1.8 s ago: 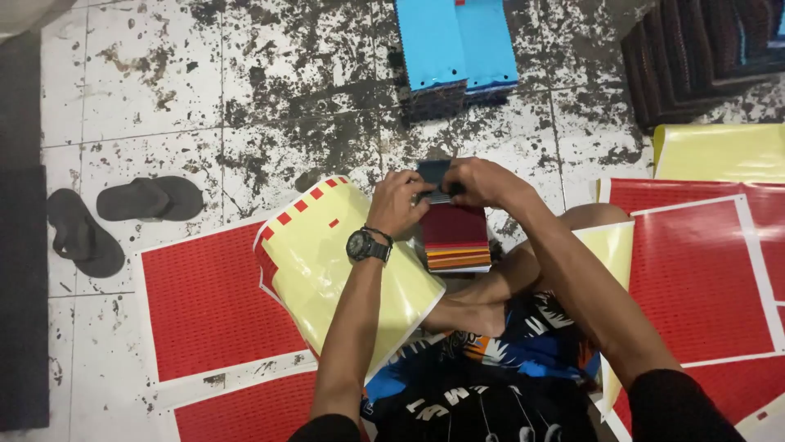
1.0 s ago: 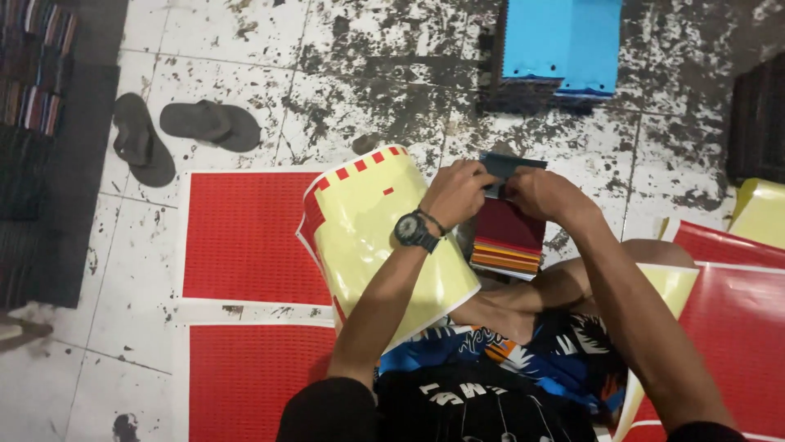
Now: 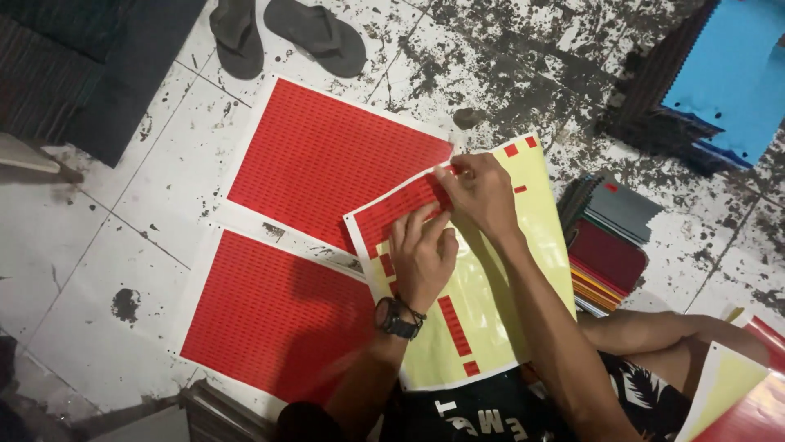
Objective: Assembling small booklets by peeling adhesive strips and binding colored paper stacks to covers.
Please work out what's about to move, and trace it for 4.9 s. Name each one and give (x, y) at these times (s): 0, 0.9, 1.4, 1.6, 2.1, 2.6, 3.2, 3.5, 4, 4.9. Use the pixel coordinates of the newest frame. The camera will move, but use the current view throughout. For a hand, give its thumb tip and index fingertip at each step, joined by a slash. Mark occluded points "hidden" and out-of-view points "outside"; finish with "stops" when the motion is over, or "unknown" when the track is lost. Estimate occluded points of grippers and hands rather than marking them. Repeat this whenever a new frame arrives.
yellow backing sheet with red stickers: (466, 264) (470, 260) (460, 245) (462, 239) (469, 258) (471, 256) (470, 255) (473, 253) stops
left hand: (450, 229)/(450, 212) (442, 213)/(434, 186) (433, 188)/(429, 180) (403, 199)/(393, 180) (438, 243)/(416, 204) (435, 220)/(423, 172) (430, 204)/(396, 169) (435, 203)/(399, 163) (424, 190)/(385, 158) (425, 183)/(382, 157)
right hand: (438, 172)/(452, 164) (437, 179)/(446, 171) (461, 201)/(462, 176) (411, 202)/(430, 188) (433, 201)/(449, 197) (444, 203)/(447, 199) (442, 197)/(448, 191) (449, 206)/(453, 191) (447, 190)/(453, 185) (449, 181)/(461, 173)

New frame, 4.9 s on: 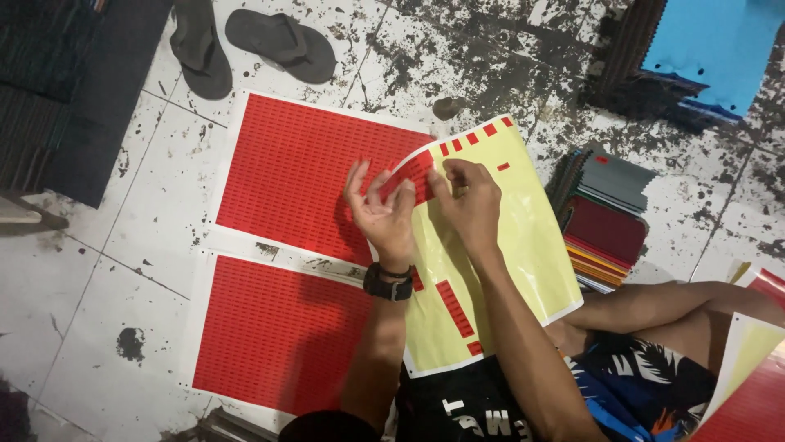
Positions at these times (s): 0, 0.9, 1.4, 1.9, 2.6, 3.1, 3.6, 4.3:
yellow backing sheet with red stickers: (475, 248) (475, 239) (480, 247) (478, 218) stops
left hand: (411, 182)/(363, 163) (373, 167)/(341, 149) (415, 183)/(370, 150) (360, 163)/(350, 137) (583, 125)/(591, 116) (590, 142)/(591, 129) (589, 153)/(589, 141) (584, 155)/(584, 145)
right hand: (435, 177)/(447, 167) (412, 187)/(439, 167) (428, 169)/(432, 169) (418, 212)/(424, 209) (606, 172)/(615, 154) (618, 174)/(619, 184) (632, 177)/(635, 189) (616, 160)/(619, 151)

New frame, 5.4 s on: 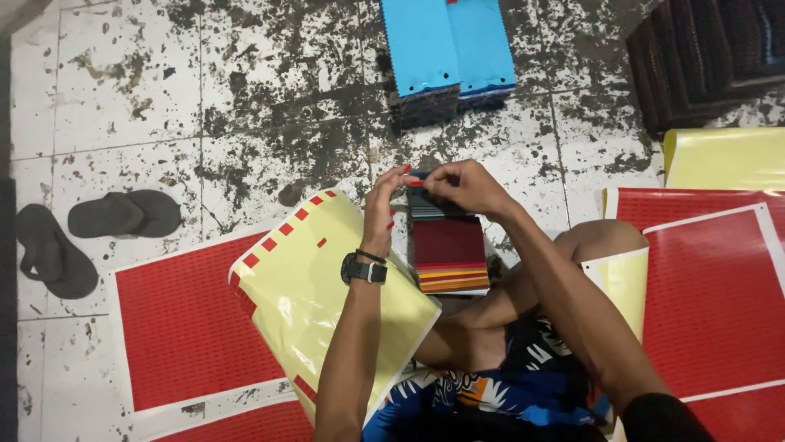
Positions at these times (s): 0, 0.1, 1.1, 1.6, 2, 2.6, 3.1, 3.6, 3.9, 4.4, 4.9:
small red sticker: hidden hidden hidden hidden (404, 182) (426, 179) (424, 183) hidden hidden hidden hidden
left hand: (395, 177)/(416, 177) (393, 178)/(416, 177) (406, 195)/(417, 188) (400, 192)/(414, 182) (393, 189)/(394, 160) (394, 197)/(408, 178) (401, 191)/(416, 186) (399, 192)/(414, 183) (380, 195)/(389, 163) (398, 189)/(406, 158) (405, 197)/(409, 193)
right hand: (425, 188)/(423, 185) (426, 188)/(424, 186) (430, 187)/(434, 192) (434, 179)/(438, 183) (433, 198)/(430, 193) (433, 183)/(432, 183) (431, 189)/(433, 190) (439, 178)/(439, 180) (439, 185)/(443, 189) (429, 189)/(426, 191) (431, 184)/(436, 189)

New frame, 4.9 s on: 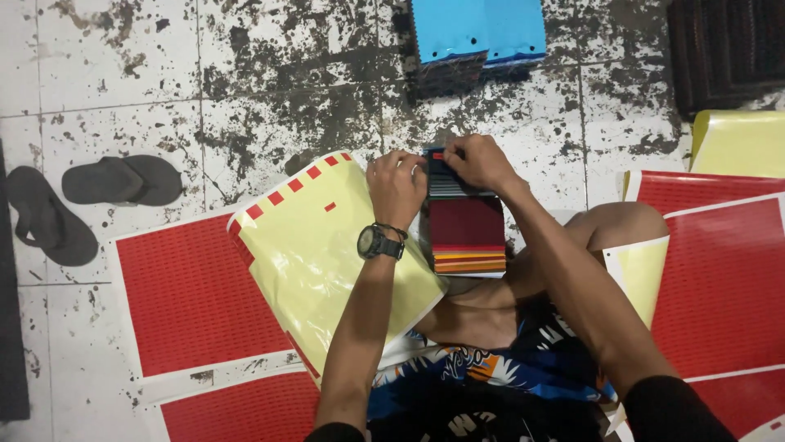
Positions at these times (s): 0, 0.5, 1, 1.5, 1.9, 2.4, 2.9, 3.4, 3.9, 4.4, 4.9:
left hand: (418, 171)/(423, 165) (422, 170)/(433, 163) (397, 165)/(402, 128) (415, 155)/(416, 125) (425, 168)/(424, 170) (427, 172)/(434, 161) (420, 162)/(423, 152) (440, 121)/(448, 114) (433, 164)/(434, 164) (430, 167)/(426, 167) (432, 170)/(436, 159)
right hand: (446, 156)/(450, 162) (451, 163)/(460, 149) (455, 183)/(455, 170) (444, 167)/(442, 166) (442, 157)/(447, 157) (436, 160)/(448, 156) (451, 144)/(458, 151) (444, 171)/(437, 168) (444, 157)/(445, 156) (443, 153)/(449, 157) (455, 156)/(455, 137)

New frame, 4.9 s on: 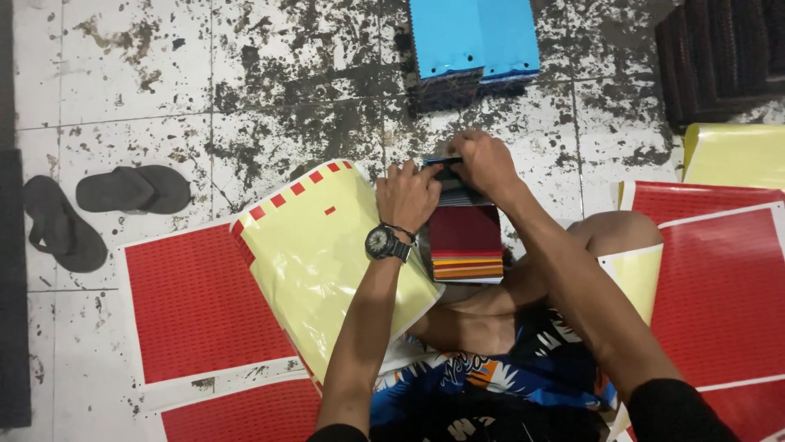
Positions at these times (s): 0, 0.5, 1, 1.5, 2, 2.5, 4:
left hand: (432, 181)/(437, 170) (408, 142)/(420, 133) (421, 130)/(432, 128) (434, 176)/(430, 182) (430, 180)/(433, 172) (427, 178)/(427, 161) (425, 202)/(435, 171)
right hand: (455, 168)/(455, 150) (451, 194)/(454, 184) (443, 183)/(441, 184) (440, 172)/(444, 172) (440, 174)/(447, 173) (457, 163)/(460, 165) (462, 171)/(445, 142)

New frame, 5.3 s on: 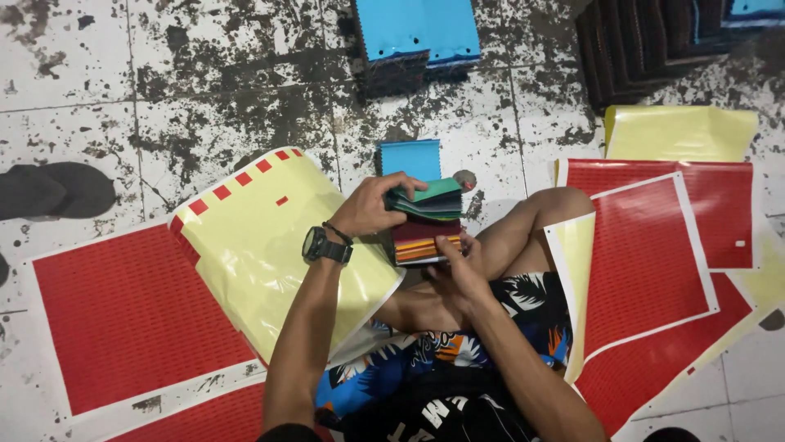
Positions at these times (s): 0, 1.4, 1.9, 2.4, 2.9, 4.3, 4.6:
multicolored swatch stack with blue cover: (426, 221) (428, 228) (417, 187) (416, 195) (414, 174) (490, 13) outside
left hand: (410, 220)/(412, 200) (403, 217)/(411, 199) (384, 145)/(402, 128) (403, 166)/(389, 116) (405, 185)/(384, 122) (488, 75)/(462, 59) (455, 45)/(441, 59)
right hand: (436, 233)/(459, 235) (442, 250)/(440, 263) (460, 185)/(440, 192) (426, 164)/(464, 128) (426, 179)/(423, 153) outside outside

